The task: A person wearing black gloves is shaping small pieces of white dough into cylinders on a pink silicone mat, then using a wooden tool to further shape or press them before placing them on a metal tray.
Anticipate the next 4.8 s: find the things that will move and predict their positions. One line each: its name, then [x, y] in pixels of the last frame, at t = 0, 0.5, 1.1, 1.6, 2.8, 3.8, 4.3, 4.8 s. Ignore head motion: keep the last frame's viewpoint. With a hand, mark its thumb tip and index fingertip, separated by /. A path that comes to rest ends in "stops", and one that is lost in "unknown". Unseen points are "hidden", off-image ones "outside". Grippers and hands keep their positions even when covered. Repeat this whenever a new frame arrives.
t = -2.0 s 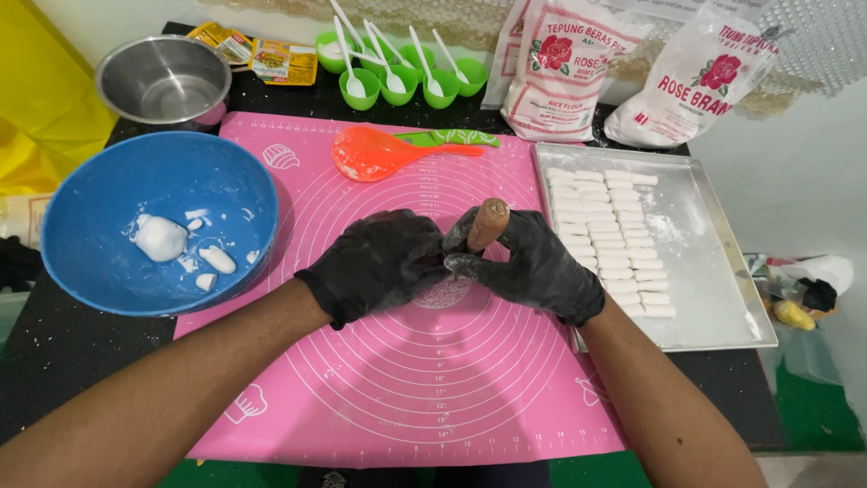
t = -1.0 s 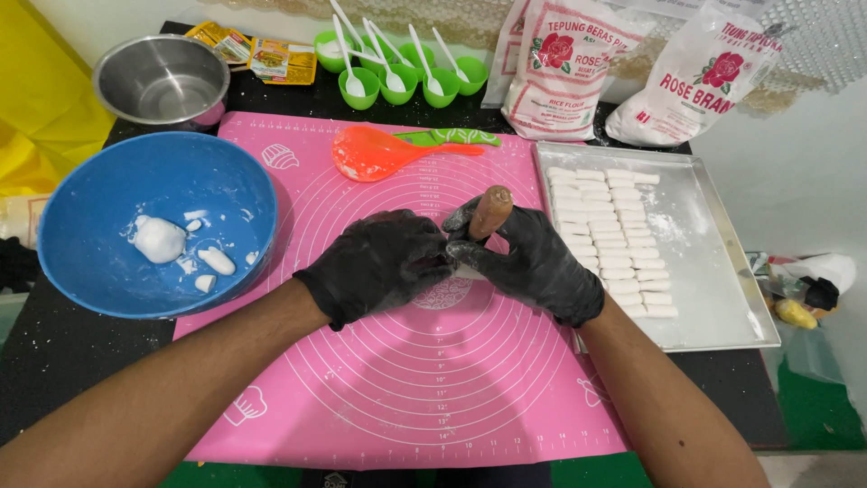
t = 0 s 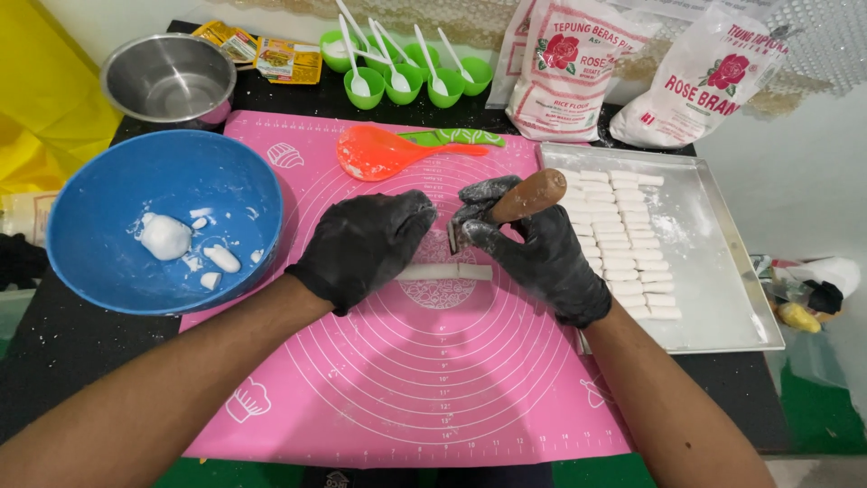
metal scraper with wooden handle: [497, 216] [473, 240] [467, 242] [472, 237] [469, 241] [466, 244] [484, 226] [501, 196]
left hand: [428, 224]/[419, 217] [427, 231]/[417, 224] [425, 233]/[418, 227] [433, 228]/[418, 237] [428, 234]/[416, 234] [431, 238]/[413, 240] [437, 237]/[420, 240] [447, 236]/[414, 249]
right hand: [456, 226]/[467, 204] [465, 259]/[476, 225] [473, 261]/[481, 232] [474, 260]/[489, 226] [461, 261]/[468, 227] [442, 262]/[460, 223] [439, 249]/[451, 220] [468, 207]/[478, 187]

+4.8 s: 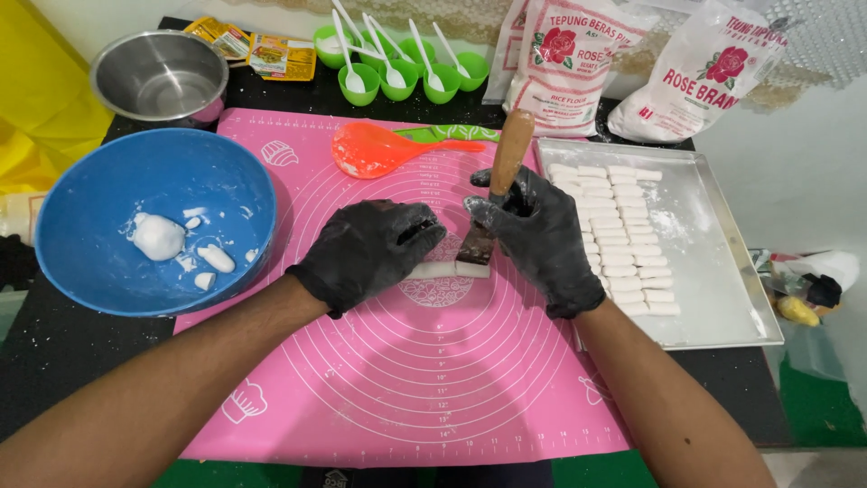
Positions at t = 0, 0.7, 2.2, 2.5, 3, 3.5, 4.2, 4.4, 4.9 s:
metal scraper with wooden handle: [499, 192] [496, 192] [464, 220] [476, 216] [465, 236] [457, 239] stops
left hand: [444, 234]/[411, 247] [445, 244]/[409, 246] [441, 231]/[413, 247] [438, 224]/[416, 241] [436, 213]/[414, 234] [436, 221]/[414, 232] [435, 226]/[418, 230] [436, 223]/[417, 231] [428, 228]/[413, 231]
right hand: [465, 204]/[475, 183] [463, 204]/[471, 184] [441, 231]/[446, 223] [438, 234]/[451, 212] [426, 251]/[437, 216] [425, 257]/[435, 219] [429, 264]/[444, 217] stops

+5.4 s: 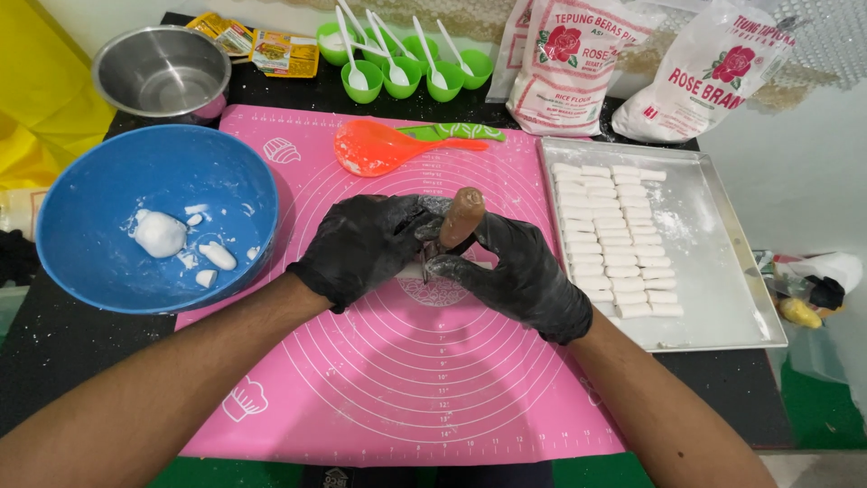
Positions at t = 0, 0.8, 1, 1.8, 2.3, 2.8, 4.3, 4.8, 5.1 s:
metal scraper with wooden handle: [450, 237] [442, 244] [442, 247] [437, 243] [437, 239] [437, 239] [429, 197] stops
left hand: [442, 243]/[419, 236] [433, 242]/[422, 233] [431, 247]/[424, 229] [430, 243]/[422, 230] [441, 245]/[426, 232] [434, 246]/[414, 236] [408, 183]/[411, 158] [409, 201]/[416, 154] [413, 206]/[421, 161]
right hand: [437, 267]/[445, 217] [427, 272]/[437, 221] [423, 270]/[434, 220] [430, 268]/[432, 221] [423, 263]/[430, 219] [427, 258]/[431, 216] [410, 219]/[425, 192] [407, 202]/[415, 182] [408, 210]/[418, 176]

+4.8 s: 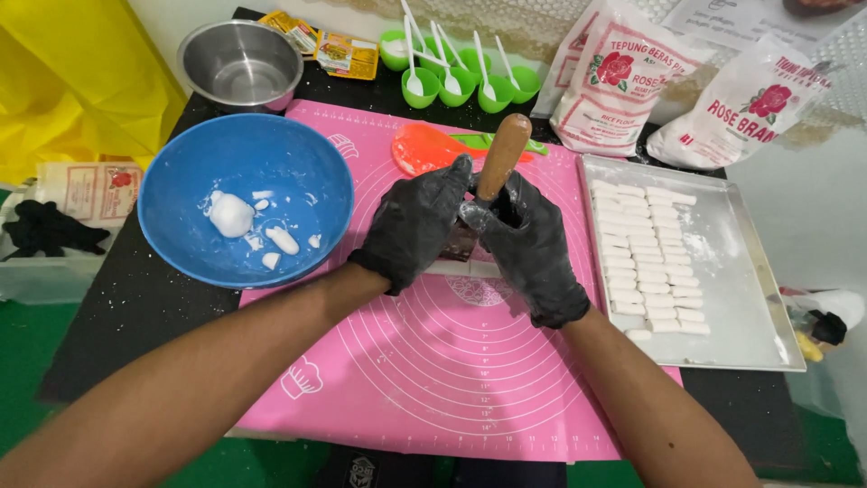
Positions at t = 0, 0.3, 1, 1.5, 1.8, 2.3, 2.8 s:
metal scraper with wooden handle: [485, 195] [483, 200] [481, 203] [480, 203] [471, 211] [491, 201] [494, 210]
left hand: [458, 205]/[471, 162] [460, 211]/[475, 169] [468, 213]/[484, 167] [459, 213]/[472, 160] [427, 193]/[430, 154] [449, 203]/[427, 158] [448, 193]/[430, 144]
right hand: [466, 206]/[476, 188] [465, 214]/[477, 182] [465, 216]/[475, 185] [462, 216]/[470, 189] [463, 222]/[470, 205] [473, 213]/[490, 220] [463, 214]/[454, 214]

